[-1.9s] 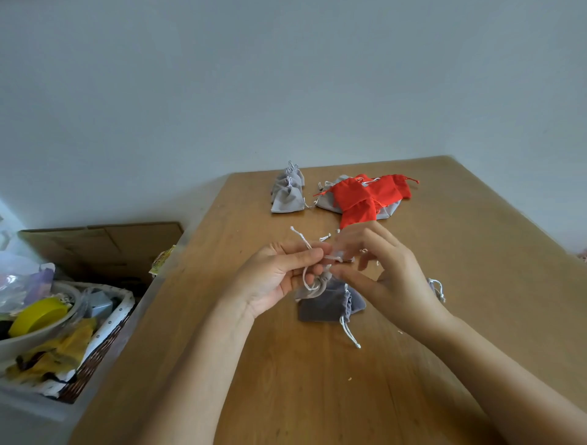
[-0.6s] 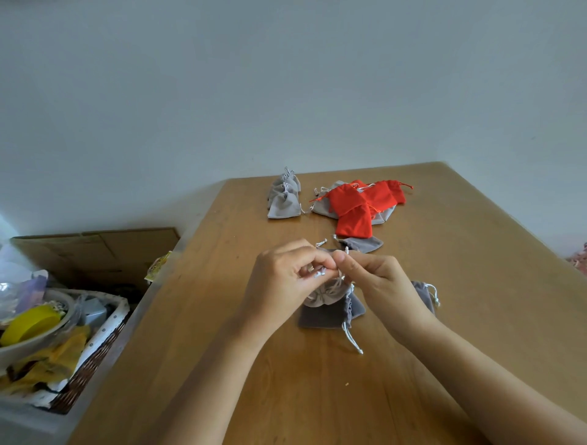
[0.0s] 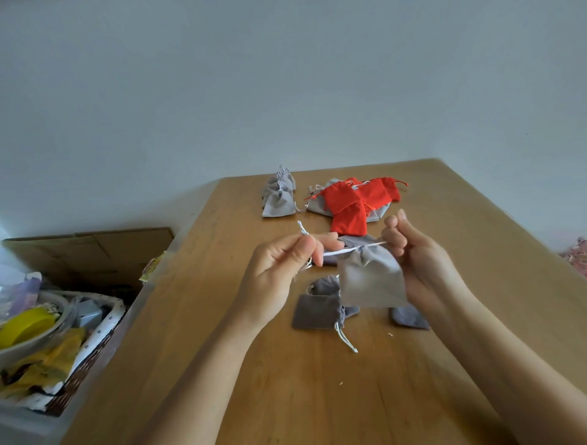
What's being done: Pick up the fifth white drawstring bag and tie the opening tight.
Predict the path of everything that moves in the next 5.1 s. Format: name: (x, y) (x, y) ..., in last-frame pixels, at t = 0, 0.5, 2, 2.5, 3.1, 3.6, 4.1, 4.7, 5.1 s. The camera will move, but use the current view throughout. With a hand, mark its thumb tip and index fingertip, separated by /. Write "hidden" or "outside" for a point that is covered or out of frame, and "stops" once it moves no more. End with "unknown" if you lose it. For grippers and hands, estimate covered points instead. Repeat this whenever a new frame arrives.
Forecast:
light grey drawstring bag: (371, 277) (369, 290) (350, 322) (346, 292) (344, 265) (349, 270) (353, 299) (358, 302) (363, 300)
left hand: (316, 236)/(323, 267) (317, 243)/(318, 281) (329, 263)/(342, 285) (316, 257)/(325, 253) (330, 280)/(324, 268) (324, 273)/(321, 274) (322, 262)/(322, 265) (331, 260)/(311, 283) (339, 266)/(327, 284)
right hand: (394, 212)/(393, 224) (390, 216)/(389, 229) (332, 260)/(333, 260) (353, 245)/(353, 254) (364, 231)/(363, 244) (330, 278)/(327, 272) (334, 261)/(329, 270) (340, 270)/(330, 266) (339, 263)/(340, 269)

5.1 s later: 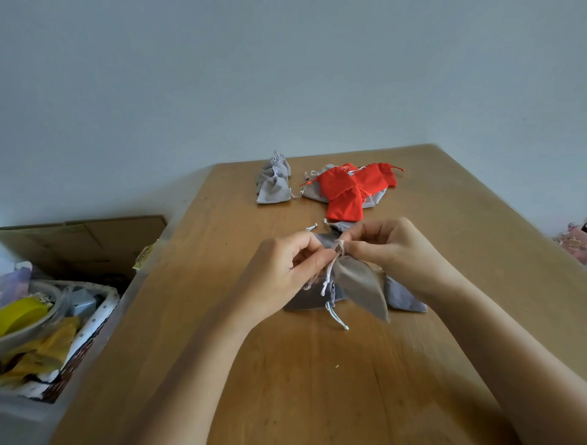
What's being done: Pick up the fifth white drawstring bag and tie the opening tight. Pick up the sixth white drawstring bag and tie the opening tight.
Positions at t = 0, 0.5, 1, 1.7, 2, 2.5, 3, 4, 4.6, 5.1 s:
light grey drawstring bag: (360, 284) (329, 279) (367, 267) (326, 255) (337, 250) (334, 253) (277, 191) (273, 199) stops
light grey drawstring bag: (314, 192) (314, 192) (314, 192) (314, 192) (314, 192) (314, 192) (314, 192) (314, 192) (328, 179) (337, 179)
left hand: (336, 251)/(324, 269) (335, 263)/(321, 287) (327, 254)/(315, 275) (320, 237)/(313, 271) (329, 262)/(333, 224) (317, 241)/(318, 239) (265, 197)/(262, 195) (301, 181)/(302, 185) (327, 197)/(313, 188) (326, 175)/(319, 180)
right hand: (336, 248)/(337, 253) (342, 247)/(341, 249) (355, 229)/(356, 238) (347, 240)/(354, 238) (353, 229)/(359, 231) (363, 225)/(358, 224) (393, 229)/(390, 224) (383, 209)/(384, 205) (359, 225)/(352, 213) (372, 217)/(377, 214)

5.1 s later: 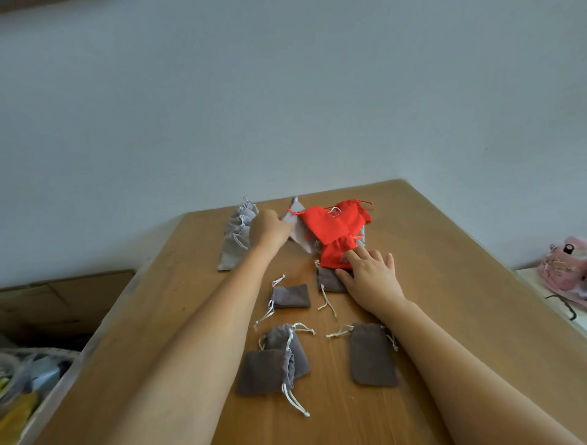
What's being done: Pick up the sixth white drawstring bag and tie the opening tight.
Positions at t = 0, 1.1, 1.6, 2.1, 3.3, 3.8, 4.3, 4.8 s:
light grey drawstring bag: (299, 228) (273, 340) (257, 338) (253, 321) (262, 384) (259, 367) (251, 380) (259, 383)
left hand: (289, 223)/(282, 229) (258, 306)/(254, 276) (228, 286)/(244, 281) (183, 280)/(187, 277) (272, 338)/(284, 360) (266, 321)/(277, 332) (260, 333)/(272, 325) (263, 340)/(259, 336)
right hand: (337, 266)/(344, 261) (286, 314)/(280, 299) (300, 292)/(285, 299) (326, 289)/(337, 302) (264, 327)/(277, 338) (274, 323)/(263, 317) (256, 349)/(260, 332) (273, 355)/(275, 352)

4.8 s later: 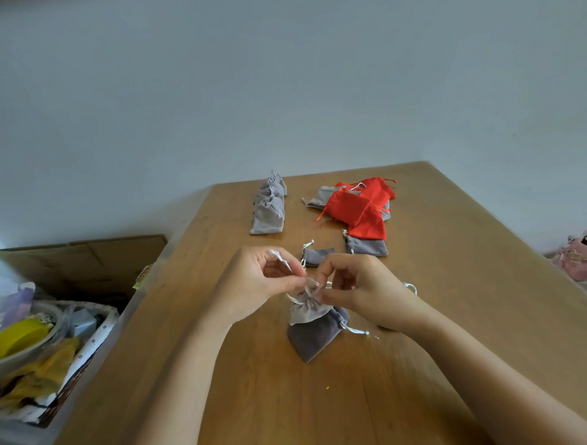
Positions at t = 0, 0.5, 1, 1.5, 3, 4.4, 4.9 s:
light grey drawstring bag: (310, 307) (314, 292) (316, 295) (333, 263) (330, 312) (330, 273) (331, 292)
left hand: (307, 281)/(306, 275) (309, 257)/(308, 261) (322, 260)/(322, 252) (294, 237)/(288, 249) (318, 271)/(325, 282) (312, 275)/(281, 270) (306, 267)/(310, 257)
right hand: (315, 294)/(318, 291) (323, 252)/(307, 277) (327, 256)/(317, 266) (368, 220)/(360, 225) (327, 242)/(304, 255) (320, 273)/(308, 261) (317, 282)/(319, 277)

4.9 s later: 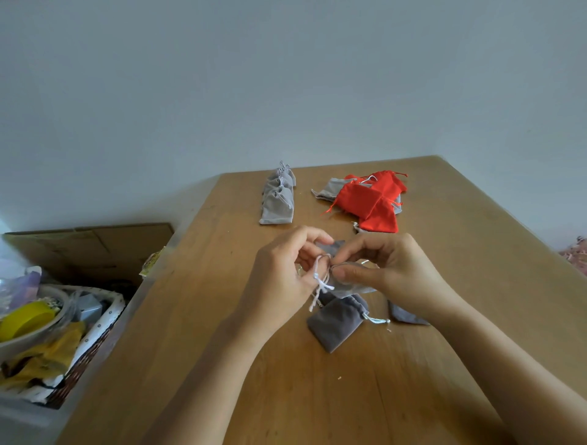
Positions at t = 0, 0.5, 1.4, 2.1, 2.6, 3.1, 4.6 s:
light grey drawstring bag: (349, 283) (340, 289) (342, 285) (314, 278) (336, 285) (344, 288) (340, 304)
left hand: (322, 257)/(328, 247) (329, 245)/(330, 241) (325, 252)/(325, 247) (310, 237)/(310, 244) (321, 238)/(319, 248) (329, 246)/(328, 255) (330, 269)/(333, 274)
right hand: (334, 272)/(336, 268) (340, 252)/(329, 260) (348, 252)/(352, 259) (332, 251)/(343, 257) (337, 248)/(345, 258) (342, 248)/(349, 255) (329, 259)/(320, 258)

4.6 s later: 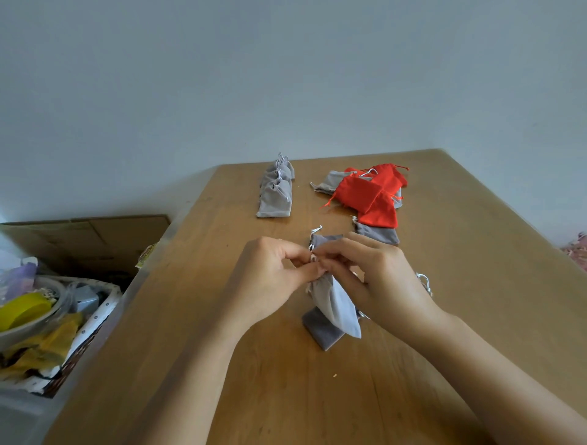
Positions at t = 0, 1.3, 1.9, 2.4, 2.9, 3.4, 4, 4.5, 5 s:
light grey drawstring bag: (336, 301) (337, 243) (359, 269) (361, 265) (364, 269) (352, 304) (333, 311) (336, 318) (340, 292)
left hand: (327, 264)/(329, 270) (327, 268)/(329, 258) (331, 258)/(329, 252) (327, 252)/(324, 250) (331, 245)/(333, 240) (324, 251)/(329, 249) (329, 248)/(328, 245) (337, 250)/(329, 254) (329, 249)/(323, 252)
right hand: (325, 254)/(317, 254) (333, 257)/(317, 236) (326, 266)/(326, 256) (334, 260)/(331, 248) (338, 264)/(337, 257) (336, 236)/(333, 262) (342, 260)/(336, 258) (345, 265)/(347, 264) (355, 257)/(361, 257)

